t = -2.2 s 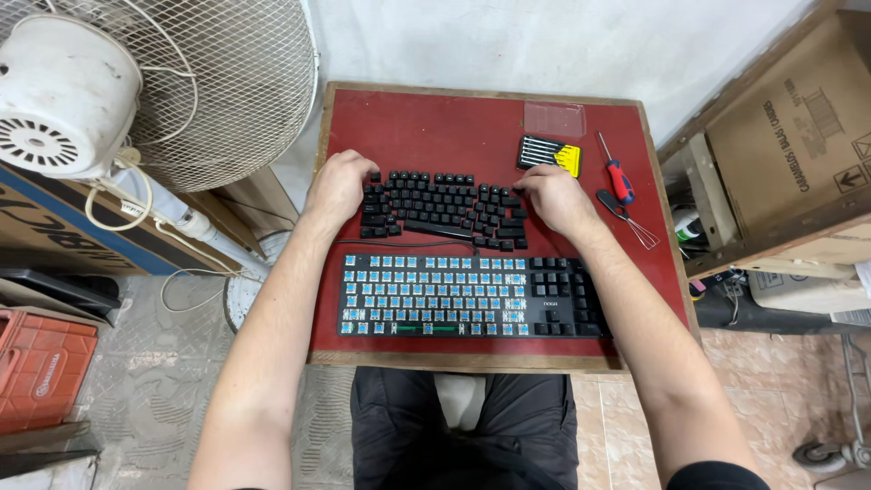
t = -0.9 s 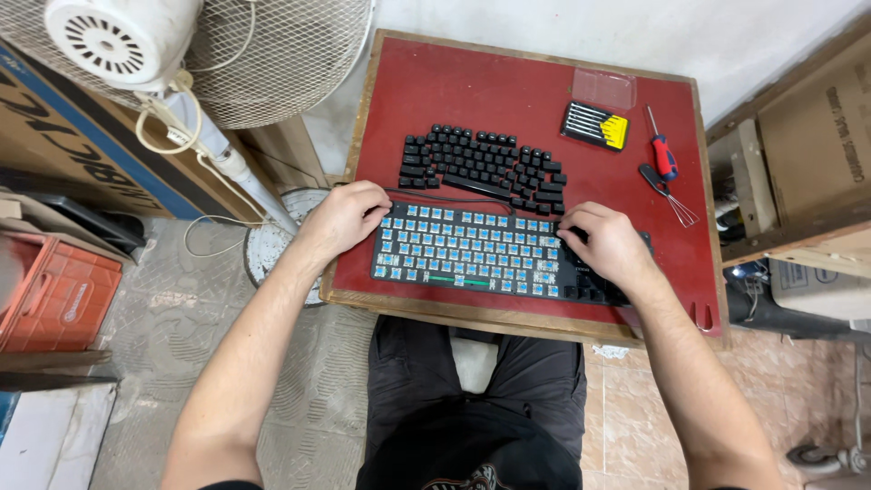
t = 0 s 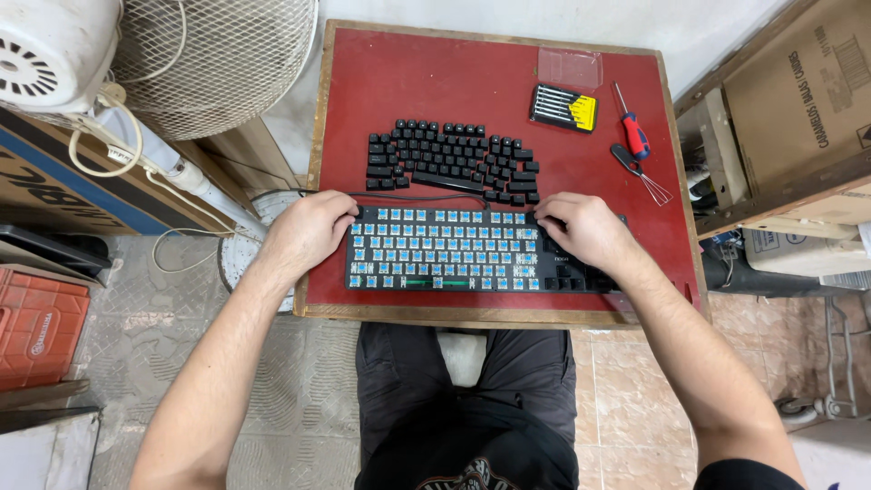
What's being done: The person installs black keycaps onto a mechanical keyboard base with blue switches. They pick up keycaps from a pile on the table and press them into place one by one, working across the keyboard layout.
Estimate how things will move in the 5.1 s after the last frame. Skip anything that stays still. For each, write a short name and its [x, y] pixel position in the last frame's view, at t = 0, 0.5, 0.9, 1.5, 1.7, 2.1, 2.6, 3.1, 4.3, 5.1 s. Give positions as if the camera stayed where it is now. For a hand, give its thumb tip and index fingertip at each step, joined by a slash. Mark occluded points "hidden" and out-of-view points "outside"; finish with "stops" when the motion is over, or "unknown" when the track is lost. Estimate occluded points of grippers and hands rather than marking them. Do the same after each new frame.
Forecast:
black keycap: [400, 124] [400, 124] [399, 114] [399, 115] [371, 165] [378, 213] stops
black keycap: [517, 143] [517, 143] [523, 133] [526, 214] stops
black keycap: [411, 124] [411, 124] [411, 124] [411, 124] [411, 124] [411, 124] [411, 124] [414, 117] [397, 211] [396, 210]
black keycap: [506, 142] [506, 142] [506, 142] [506, 142] [506, 142] [506, 142] [507, 140] [524, 128] [512, 213] [511, 212]
left hand: [350, 218]/[353, 216] [371, 123]/[378, 128] [382, 114]/[385, 118] [395, 118]/[395, 113] [380, 170]/[385, 163] [374, 216]/[380, 215] [378, 196]/[381, 198] [414, 120]/[412, 118] [395, 211]/[393, 212] [395, 208]/[391, 207]
right hand: [540, 221]/[536, 219] [546, 155]/[534, 152] [528, 135]/[522, 130] [530, 218]/[528, 215] [527, 220]/[526, 217] [525, 221]/[525, 215] [520, 143]/[510, 142] [531, 135]/[529, 128] [517, 217]/[514, 214] [514, 216]/[516, 214]

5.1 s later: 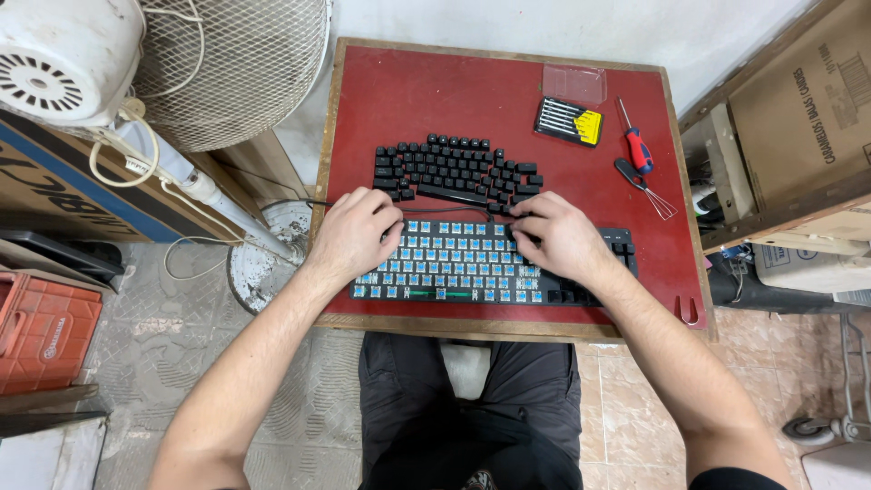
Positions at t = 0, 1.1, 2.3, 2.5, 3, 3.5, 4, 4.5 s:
black keycap: [433, 139] [428, 126] [412, 227] stops
black keycap: [499, 154] [508, 137] [496, 229] [494, 227] [495, 229] stops
black keycap: [485, 144] [485, 144] [485, 144] [485, 144] [485, 144] [485, 144] [485, 144] [510, 143]
left hand: [398, 224]/[394, 222] [427, 129]/[425, 127] [411, 233]/[416, 223] [411, 233]/[417, 220] [409, 235]/[412, 231] [402, 230]/[408, 227] [398, 238]/[408, 228] [439, 127]/[446, 124]
right hand: [516, 233]/[517, 230] [513, 146]/[511, 141] [504, 234]/[496, 221] [499, 233]/[496, 221] [496, 235]/[498, 231] [504, 233]/[502, 230] [496, 150]/[490, 139] [516, 150]/[511, 144]

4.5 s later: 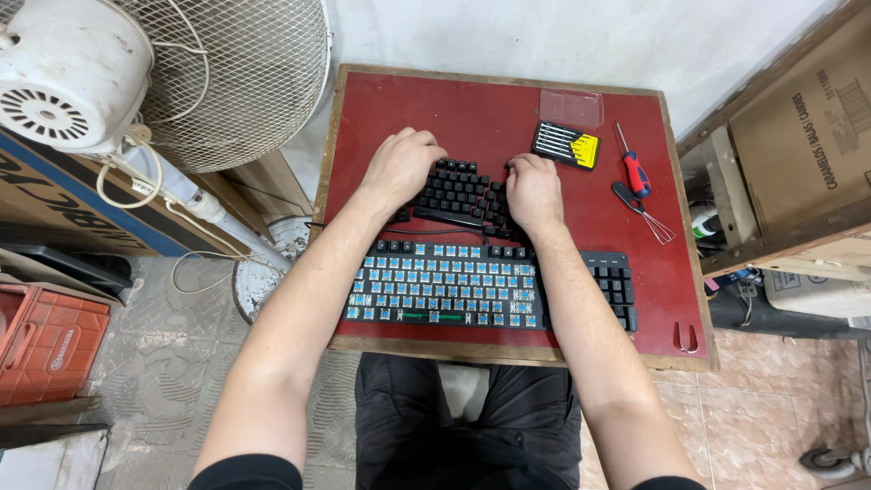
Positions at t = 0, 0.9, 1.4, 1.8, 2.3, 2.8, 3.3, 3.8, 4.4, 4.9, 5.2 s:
black keycap: [441, 162] [436, 146] [421, 187] [425, 247] stops
black keycap: [508, 166] [482, 249] stops
black keycap: [452, 165] [452, 165] [452, 165] [452, 165] [452, 165] [450, 158] [442, 234] [440, 247] hidden hidden hidden
black keycap: [472, 167] [472, 167] [472, 167] [472, 167] [472, 167] [483, 160] [468, 245] stops
black keycap: [463, 166] [463, 166] [463, 166] [463, 166] [463, 166] [463, 166] [463, 166] [463, 166] [463, 209] [449, 245] [464, 248]
left hand: [436, 150]/[444, 148] [438, 150]/[437, 149] [428, 199]/[428, 182] [421, 251]/[422, 246] [430, 199]/[432, 194] [449, 161]/[446, 156] [440, 233]/[444, 231] [436, 251]/[433, 255] [436, 252]/[437, 251] [434, 254]/[437, 253] [434, 257]/[449, 252]
right hand: [514, 172]/[509, 166] [484, 253]/[483, 250] [484, 254]/[480, 249] [481, 254]/[479, 250] [504, 202]/[492, 189] [486, 167]/[491, 161] [474, 252]/[471, 249] [490, 189]/[480, 180] [457, 215]/[454, 207] [460, 251]/[459, 248] [492, 248]/[480, 245]

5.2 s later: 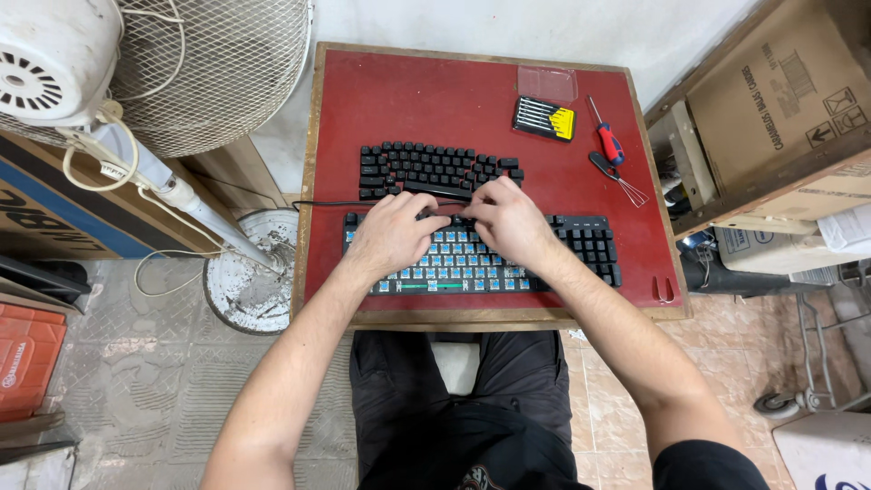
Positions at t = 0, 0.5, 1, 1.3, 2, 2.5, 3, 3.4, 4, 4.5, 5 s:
black keycap: [365, 150] [365, 150] [362, 147] [353, 150] [339, 152] [350, 236] stops
wide black keycap: [509, 162] [509, 162] [513, 155] [514, 160] [523, 176] [518, 236] [522, 236] [516, 238] [523, 237] stops
black keycap: hidden hidden hidden hidden hidden [494, 164] [494, 164] [494, 164] [494, 164] [499, 161] [523, 208]
left hand: [426, 229]/[440, 223] [431, 232]/[442, 217] [349, 149]/[364, 140] [348, 146]/[354, 148] [339, 161]/[342, 147] [345, 241]/[352, 235] [340, 243]/[350, 236] [339, 242]/[346, 237] [336, 209]/[348, 206] [359, 150]/[366, 148] [368, 147]/[368, 141]
right hand: [481, 218]/[470, 215] [506, 199]/[489, 191] [530, 155]/[520, 152] [533, 156]/[525, 149] [525, 184]/[522, 170] [525, 241]/[519, 231] [530, 238]/[522, 235] [530, 241]/[522, 239] [530, 225]/[518, 219] [512, 164]/[501, 160] [513, 212]/[513, 207]

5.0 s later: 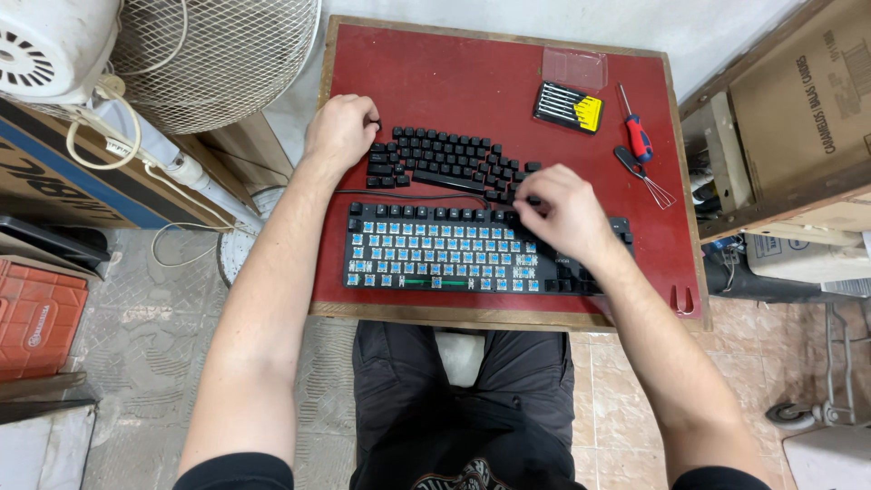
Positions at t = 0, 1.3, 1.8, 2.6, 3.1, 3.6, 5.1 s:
black keycap: [376, 125] [365, 229] stops
black keycap: [528, 201] [506, 230] [509, 231] [509, 231] hidden hidden hidden
black keycap: [397, 131] [397, 131] [395, 135] [376, 150] [375, 231] [377, 228] [378, 223]
black keycap: [497, 148] [497, 148] [497, 149] [499, 166] [495, 235] [495, 235] hidden
black keycap: [408, 131] [408, 131] [408, 131] [408, 131] [408, 131] [408, 131] [389, 146]
black keycap: [486, 142] [486, 142] [486, 142] [486, 142] [486, 142] [486, 142] [488, 225]
left hand: [372, 129]/[373, 123] [361, 234]/[361, 232] [385, 139]/[391, 136] [383, 154]/[385, 145] [373, 232]/[377, 228] [372, 229]/[373, 232] [396, 152]/[395, 146]
right hand: [517, 205]/[518, 200] [513, 239]/[511, 237] [514, 153]/[503, 145] [500, 174]/[499, 164] [503, 239]/[498, 238] [505, 238]/[502, 237] [493, 229]/[488, 225]

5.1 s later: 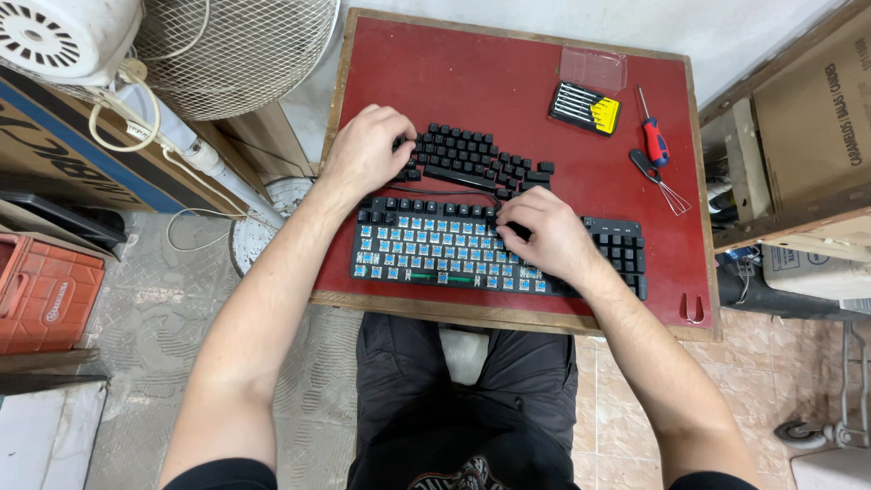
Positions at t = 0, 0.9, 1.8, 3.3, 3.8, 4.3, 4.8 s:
black keycap: [403, 142] [405, 225] hidden hidden hidden hidden hidden
left hand: [410, 148]/[409, 141] [398, 229]/[401, 226] [391, 239]/[403, 222] stops

